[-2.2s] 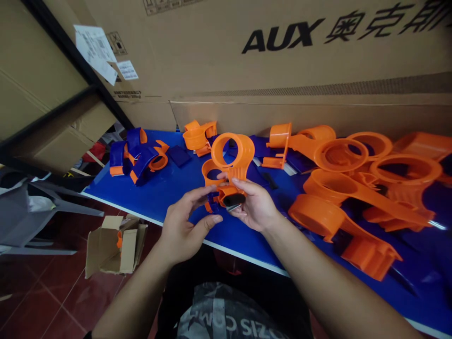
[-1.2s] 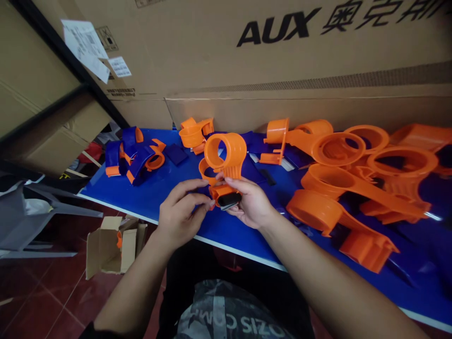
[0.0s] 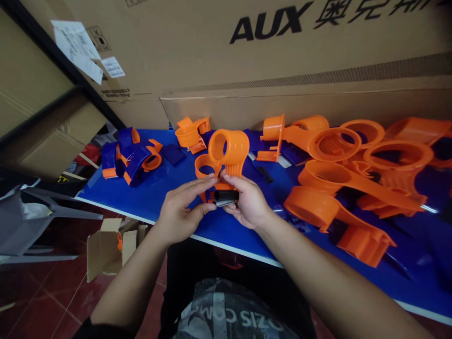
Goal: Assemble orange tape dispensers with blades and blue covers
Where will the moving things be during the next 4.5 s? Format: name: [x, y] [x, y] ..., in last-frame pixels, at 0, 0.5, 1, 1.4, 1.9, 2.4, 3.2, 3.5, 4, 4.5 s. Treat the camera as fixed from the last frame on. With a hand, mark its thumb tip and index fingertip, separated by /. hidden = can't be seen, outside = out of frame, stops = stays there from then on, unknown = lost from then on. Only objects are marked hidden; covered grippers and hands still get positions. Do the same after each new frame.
left hand: [216, 208]/[217, 179] [214, 211]/[226, 185] [214, 209]/[226, 185] [215, 208]/[227, 184] [216, 207]/[227, 181] [219, 209]/[226, 178] [218, 209]/[221, 176] [220, 210]/[222, 178] [220, 213]/[227, 186] [223, 217]/[231, 188]

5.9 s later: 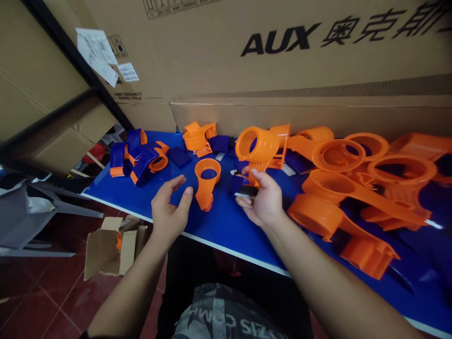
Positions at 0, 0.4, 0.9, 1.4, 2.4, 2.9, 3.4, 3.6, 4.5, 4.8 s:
orange tape dispenser body: [256, 159] [264, 156] [262, 156] [263, 155] [243, 159] [236, 162] [242, 152] [252, 153] [242, 156] [246, 156]
orange ring side plate: [207, 182] [215, 178] [219, 174] stops
curved blue cover: [179, 157] [179, 157] [182, 155] [170, 170] [193, 184] [212, 174] [196, 166] [189, 162] [194, 172] [203, 173]
left hand: [190, 190]/[185, 176] [221, 195]/[216, 174] [190, 156]/[179, 152] [183, 182]/[166, 155] [204, 197]/[187, 173] [226, 188]/[203, 163] unknown
right hand: [250, 168]/[246, 172] [257, 165]/[253, 170] [254, 167]/[251, 171] [274, 158]/[251, 168] [256, 159]/[229, 169] [243, 165]/[236, 166] [257, 156]/[233, 161] [261, 155]/[236, 162] [252, 164]/[230, 167] [253, 170]/[232, 168]

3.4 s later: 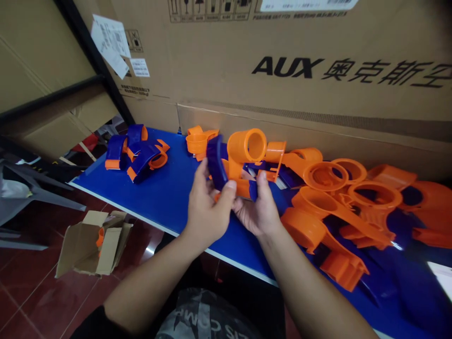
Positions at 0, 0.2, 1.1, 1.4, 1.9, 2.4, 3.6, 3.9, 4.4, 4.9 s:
orange tape dispenser body: [244, 160] [253, 162] [243, 164] [247, 164] [246, 165] [243, 166] [246, 165] stops
curved blue cover: [201, 168] [194, 163] [196, 174] [204, 176] [221, 171] [223, 168] [227, 168] [225, 167] [224, 164] [227, 164]
right hand: [258, 166]/[233, 168] [262, 165]/[236, 169] [252, 173]/[230, 173] [253, 178]/[231, 174] [243, 183]/[230, 178] stops

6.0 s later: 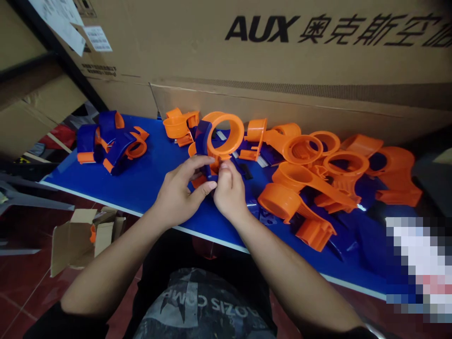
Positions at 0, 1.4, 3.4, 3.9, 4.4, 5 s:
orange tape dispenser body: [224, 142] [219, 144] [136, 116] stops
curved blue cover: [203, 140] [199, 143] [127, 110] stops
orange tape dispenser body: [180, 122] [180, 122] [180, 122] [181, 118] [176, 117] [229, 178]
left hand: [214, 184]/[211, 160] [219, 185]/[215, 173] [138, 120]/[121, 115] [184, 123]/[169, 106] [179, 125]/[165, 114] [215, 130]/[214, 135]

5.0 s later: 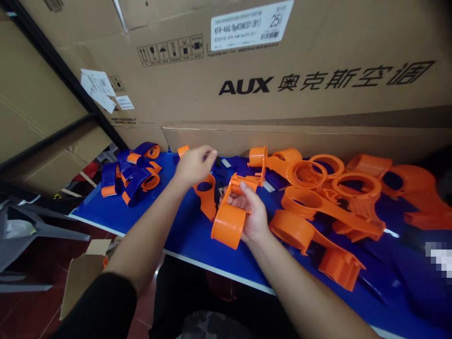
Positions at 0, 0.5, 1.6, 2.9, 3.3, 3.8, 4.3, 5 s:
orange tape dispenser body: [234, 209] [227, 212] [220, 234] [225, 235] [224, 238] [224, 238] [224, 240] [224, 234]
small metal blade: [226, 163] [229, 166] [206, 203] [210, 189] [218, 196] [219, 196] [214, 197] [213, 195]
left hand: [218, 163]/[218, 166] [226, 166]/[227, 165] [201, 205]/[209, 198] [213, 187]/[213, 185] [220, 192]/[218, 195] [221, 192]/[218, 196] [218, 196]/[215, 185] [140, 187]/[124, 176]
right hand: [240, 179]/[233, 183] [235, 190]/[234, 184] [223, 204]/[208, 193] [232, 182]/[202, 192] [229, 183]/[204, 194] [229, 183]/[208, 195] [217, 187]/[210, 200] [219, 185]/[203, 192]

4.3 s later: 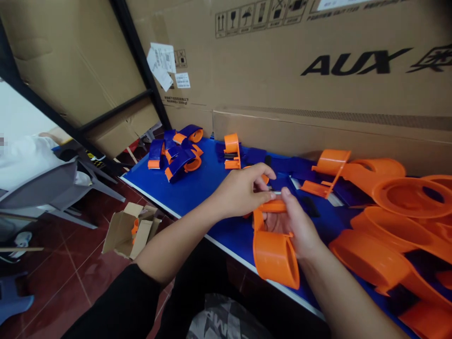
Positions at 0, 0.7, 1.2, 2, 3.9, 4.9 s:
orange tape dispenser body: [274, 242] [273, 236] [273, 236] [274, 237] [277, 236] [277, 232]
assembled blue and orange dispenser: [182, 162] [184, 161] [185, 161] [183, 160] [180, 152] [176, 150]
left hand: [277, 194]/[276, 181] [183, 167]/[169, 154] [174, 156]/[174, 147] [170, 159]/[169, 147] [170, 156]/[166, 143] [224, 153]/[223, 150]
right hand: [278, 184]/[263, 195] [280, 182]/[254, 185] [283, 182]/[257, 186] [286, 181]/[256, 187] [286, 180]/[256, 185] [293, 178]/[260, 181]

